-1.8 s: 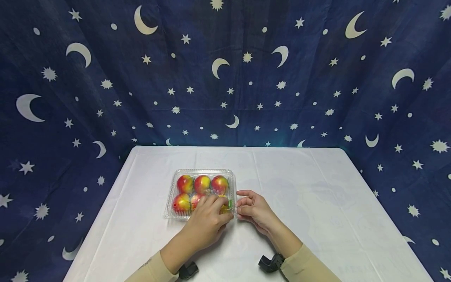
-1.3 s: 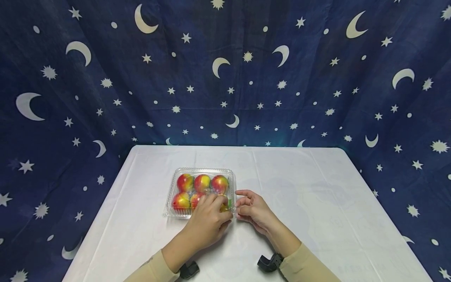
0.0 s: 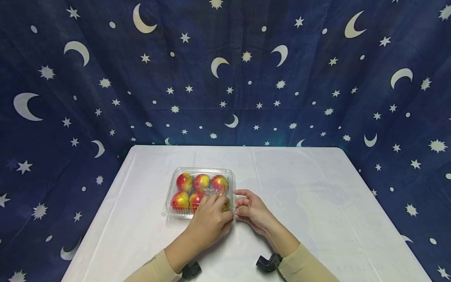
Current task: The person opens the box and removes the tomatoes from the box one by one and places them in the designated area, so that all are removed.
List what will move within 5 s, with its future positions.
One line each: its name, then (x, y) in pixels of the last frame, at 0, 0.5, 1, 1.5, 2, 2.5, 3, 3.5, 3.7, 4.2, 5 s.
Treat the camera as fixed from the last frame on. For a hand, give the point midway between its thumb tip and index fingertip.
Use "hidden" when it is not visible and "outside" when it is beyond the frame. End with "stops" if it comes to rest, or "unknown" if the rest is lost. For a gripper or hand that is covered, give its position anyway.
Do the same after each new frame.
left hand: (232, 221) (232, 220) (231, 220) (231, 220) (231, 219) (231, 219) (232, 218) (232, 218) (233, 215) (234, 212) (233, 216)

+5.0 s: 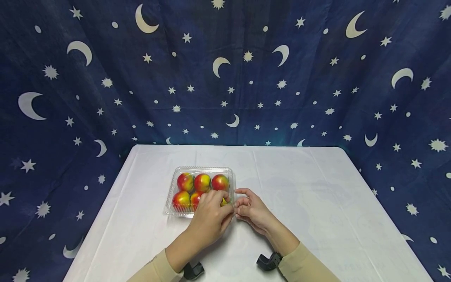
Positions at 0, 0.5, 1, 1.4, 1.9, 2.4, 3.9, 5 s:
left hand: (234, 215) (234, 216) (232, 219) (233, 218) (229, 208) (222, 202) (180, 187) (158, 187)
right hand: (236, 203) (236, 203) (237, 203) (238, 202) (238, 202) (239, 202) (239, 195) (225, 198)

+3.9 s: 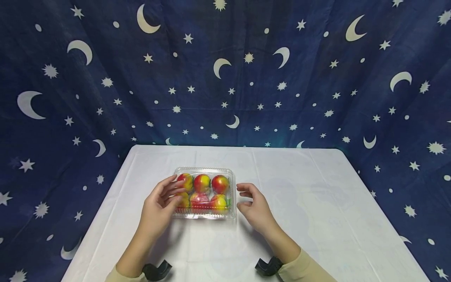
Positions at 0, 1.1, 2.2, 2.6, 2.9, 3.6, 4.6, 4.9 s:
left hand: (181, 187) (158, 187) (160, 191) (162, 193) (164, 195) (166, 200) (167, 203) (166, 204)
right hand: (239, 196) (225, 199) (209, 206) (201, 211) (195, 212) (182, 218) (175, 218) (175, 217)

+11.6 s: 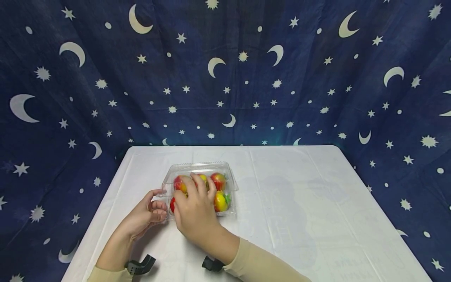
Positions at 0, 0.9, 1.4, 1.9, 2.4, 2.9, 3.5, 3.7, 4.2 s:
clear plastic clamshell box: (200, 190) (199, 189) (200, 186) (199, 184) (199, 182) (199, 179) (199, 177) stops
right hand: (176, 201) (187, 179) (199, 167) (207, 161) (214, 153) (224, 145) (232, 142) (233, 143) (235, 146)

